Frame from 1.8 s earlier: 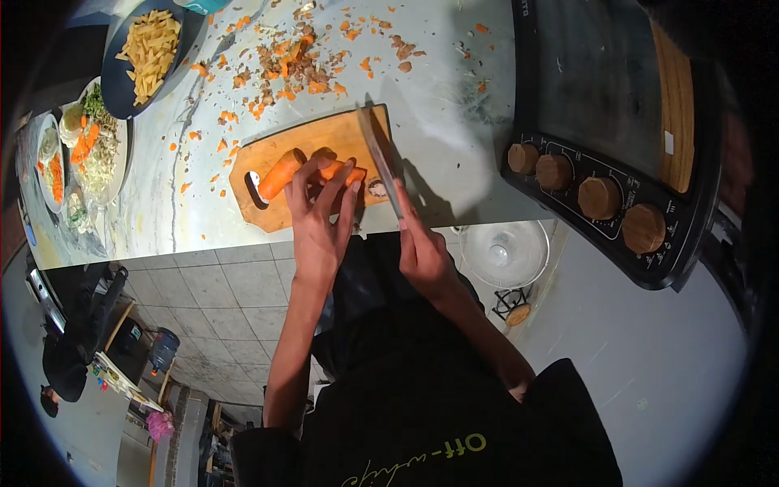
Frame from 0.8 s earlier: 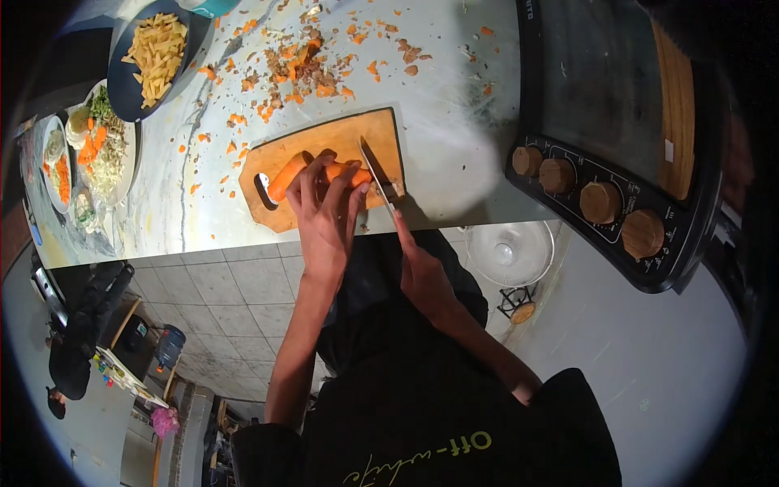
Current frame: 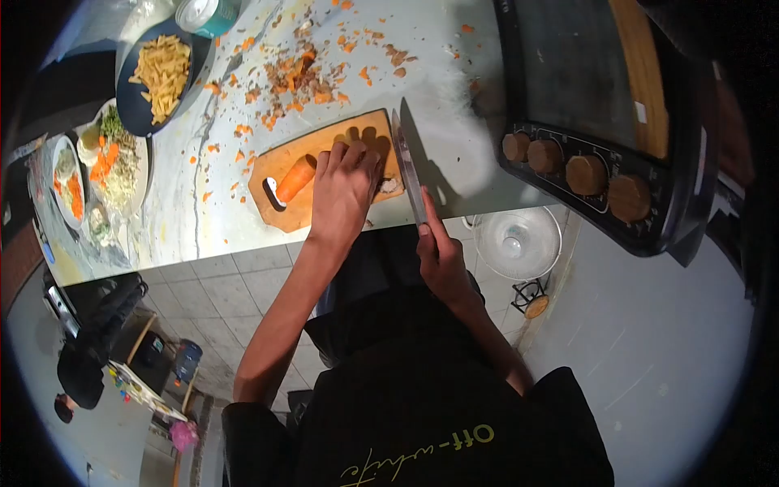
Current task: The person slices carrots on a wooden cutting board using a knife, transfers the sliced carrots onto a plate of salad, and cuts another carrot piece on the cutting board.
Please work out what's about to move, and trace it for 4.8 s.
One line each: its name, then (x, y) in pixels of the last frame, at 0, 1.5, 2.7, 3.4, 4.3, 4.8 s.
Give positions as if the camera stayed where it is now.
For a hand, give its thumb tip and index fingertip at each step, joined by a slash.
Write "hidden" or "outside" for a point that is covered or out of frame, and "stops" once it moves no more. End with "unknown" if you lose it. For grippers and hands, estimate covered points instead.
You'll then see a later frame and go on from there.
large kitchen knife: (411, 183) (402, 180) (396, 183) (387, 198) (372, 191) (372, 196)
peeled carrot piece: hidden (341, 169) (351, 178) (356, 182) stops
left hand: (376, 170)/(374, 155) (350, 180)/(345, 158) (359, 197)/(343, 173) (359, 179)/(348, 162) stops
right hand: (425, 228)/(424, 193) (421, 222)/(417, 180) (418, 225)/(412, 186) (405, 235)/(401, 198) (391, 240)/(384, 199) (387, 237)/(384, 198)

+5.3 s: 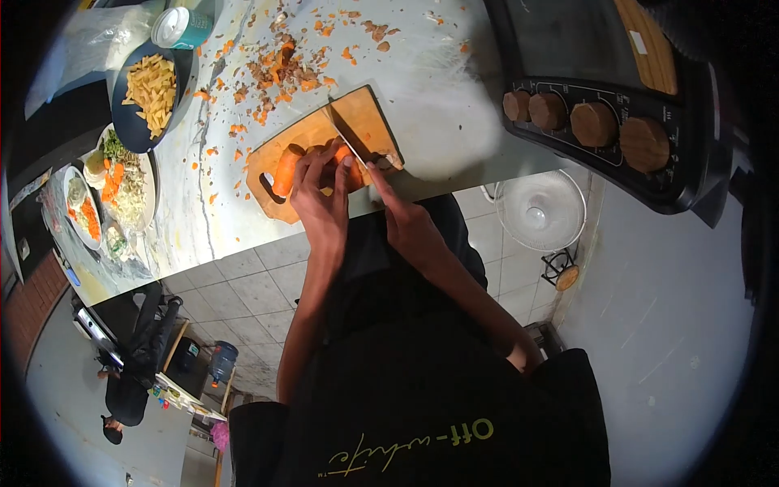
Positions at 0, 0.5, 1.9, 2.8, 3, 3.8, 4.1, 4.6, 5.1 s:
large kitchen knife: (363, 164) (378, 172) (374, 170) (357, 184) (354, 185) (346, 190) (353, 191) (315, 158) (315, 158)
left hand: (348, 160)/(337, 145) (344, 160)/(335, 147) (335, 170)/(319, 150) (377, 117)/(383, 104) (378, 118)/(393, 98) (376, 133)/(402, 109) (329, 130)/(343, 102) (338, 276)/(343, 262) (218, 355)/(175, 329)
right hand: (387, 206)/(375, 163) (395, 214)/(389, 172) (400, 215)/(389, 170) (381, 244)/(365, 199) (378, 245)/(362, 196) (376, 233)/(361, 190) (378, 229)/(376, 181) (428, 351)/(420, 240) (236, 432)/(194, 324)

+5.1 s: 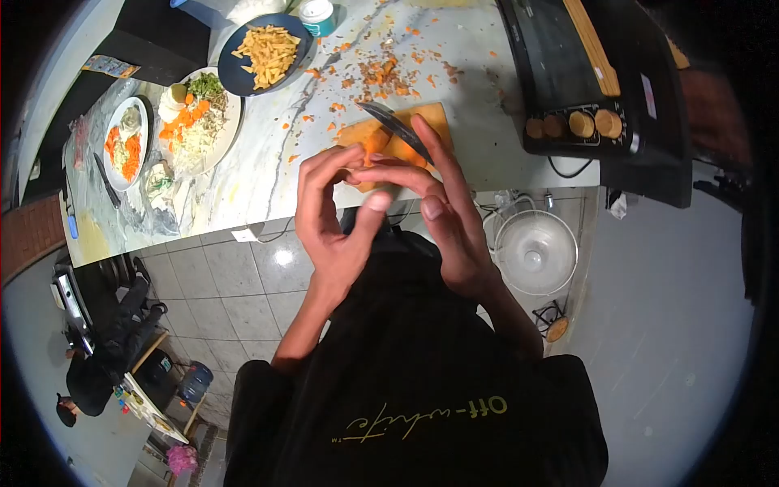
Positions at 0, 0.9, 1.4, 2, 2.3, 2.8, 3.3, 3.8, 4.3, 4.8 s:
large kitchen knife: (404, 134) (404, 134) (404, 134) (404, 134) (404, 134) (404, 134) (404, 134) (418, 152) (453, 127) (453, 127)
left hand: (375, 186)/(351, 148) (446, 149)/(455, 123) (466, 120)/(449, 103) (444, 137)/(448, 122) (442, 167)/(415, 174) (462, 168)/(474, 141) (424, 180)/(425, 159) (404, 165)/(399, 149) (465, 170)/(454, 139) (476, 186)/(479, 162)
right hand: (431, 197)/(416, 119) (475, 158)/(456, 55) (502, 153)/(454, 49) (474, 200)/(447, 77) (571, 244)/(470, 76) (519, 185)/(467, 91) (463, 195)/(451, 132) (449, 182)/(450, 158) (547, 153)/(505, 113) (532, 176)/(500, 125)

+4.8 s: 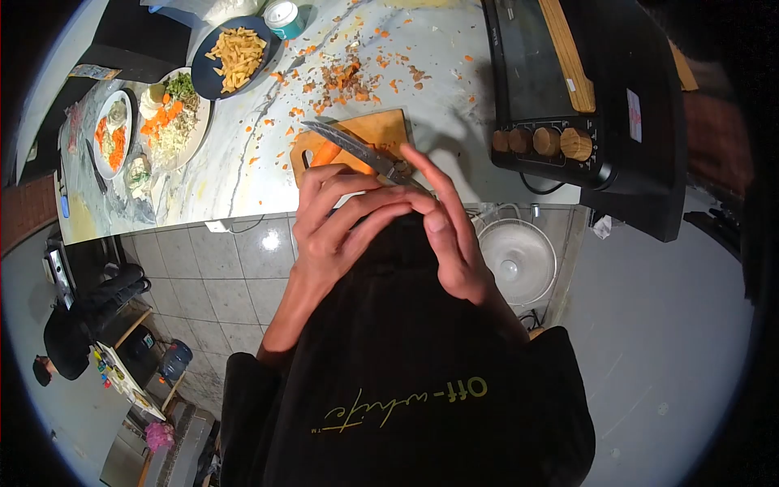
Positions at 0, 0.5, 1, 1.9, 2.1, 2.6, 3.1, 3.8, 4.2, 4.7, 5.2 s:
large kitchen knife: (364, 153) (372, 157) (411, 164) (368, 181) (371, 183) (373, 196) (263, 177) (177, 211) (170, 220) (163, 226) (175, 215)
left hand: (389, 212)/(387, 189) (315, 165)/(316, 156) (377, 187)/(379, 138) (408, 125)/(408, 121) (412, 135)/(416, 128) (330, 138)/(338, 121) (300, 134)/(323, 103) (273, 173)/(277, 147) (272, 180)/(275, 154) (281, 181)/(280, 154) (259, 146)/(290, 152)
right hand: (429, 213)/(412, 149) (406, 194)/(415, 174) (411, 209)/(418, 216) (378, 234)/(387, 228) (375, 234)/(384, 235) (399, 249)/(410, 242) (300, 236)/(320, 229) (243, 252)/(251, 231) (240, 256)/(257, 236) (241, 261)/(252, 238) (256, 257)/(255, 226)

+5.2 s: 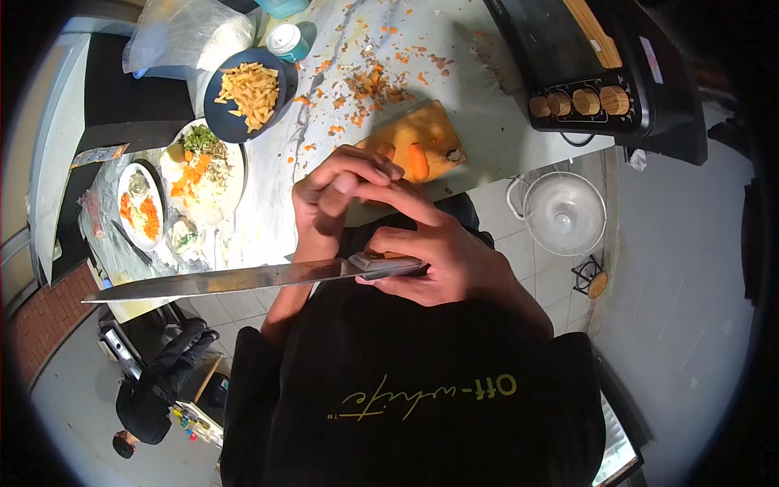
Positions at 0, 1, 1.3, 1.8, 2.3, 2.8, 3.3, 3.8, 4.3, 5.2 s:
large kitchen knife: (270, 275) (449, 182) (459, 183) (459, 175) (462, 178) (456, 182) (456, 183) (447, 180) (451, 185) (453, 179)
left hand: (352, 181)/(383, 178) (396, 157)/(401, 140) (384, 138)/(385, 127) (444, 189)/(436, 169) (435, 179)/(427, 168) (433, 180)/(429, 171) (433, 180)/(429, 170) (433, 180)/(430, 172) (434, 180)/(429, 172) (447, 115)/(447, 89)
right hand: (375, 290)/(368, 260) (480, 221)/(492, 222) (487, 211)/(500, 210) (488, 205)/(503, 203) (493, 205)/(505, 203) (484, 212)/(499, 208) (483, 213)/(499, 212) (469, 211)/(487, 207) (473, 217)/(491, 215) (475, 211)/(488, 206)

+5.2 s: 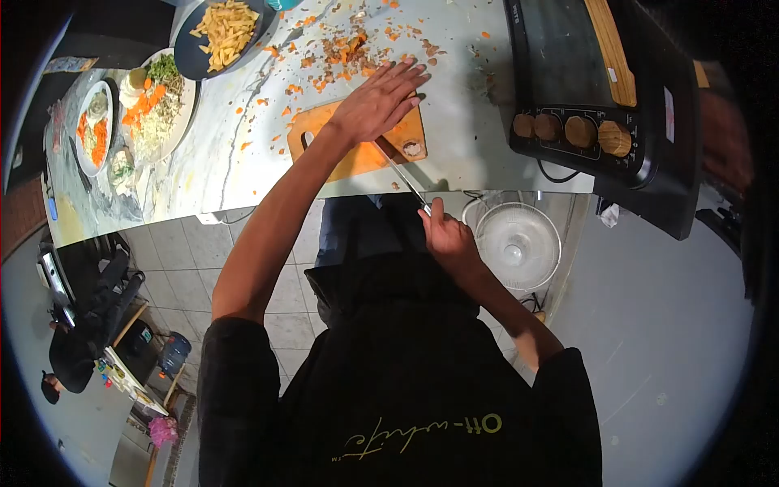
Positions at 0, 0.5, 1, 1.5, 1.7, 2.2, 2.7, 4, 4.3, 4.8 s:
large kitchen knife: (403, 173) (396, 174) (396, 177) (395, 176) (394, 174) (405, 185) (442, 128) (531, 127) (503, 128) (457, 148)
peeled carrot piece: (385, 151) (385, 151) (385, 151) (385, 151) (385, 151) (385, 151) (385, 151) hidden (316, 113) (306, 126)
left hand: (418, 102)/(428, 75) (419, 113)/(434, 96) (419, 112)/(437, 94) (415, 112)/(434, 94) (418, 112)/(435, 97) (342, 77)/(349, 69) (354, 134)/(382, 135) (398, 140)/(390, 116) (320, 122)/(312, 102) (369, 157)/(374, 130)
right hand: (419, 215)/(435, 214) (416, 217)/(432, 219) (414, 219)/(429, 220) (410, 220)/(423, 223) (408, 216)/(420, 218) (422, 222)/(432, 219) (453, 182)/(420, 161) (520, 190)/(508, 192) (497, 178)/(486, 183) (470, 189)/(463, 197)

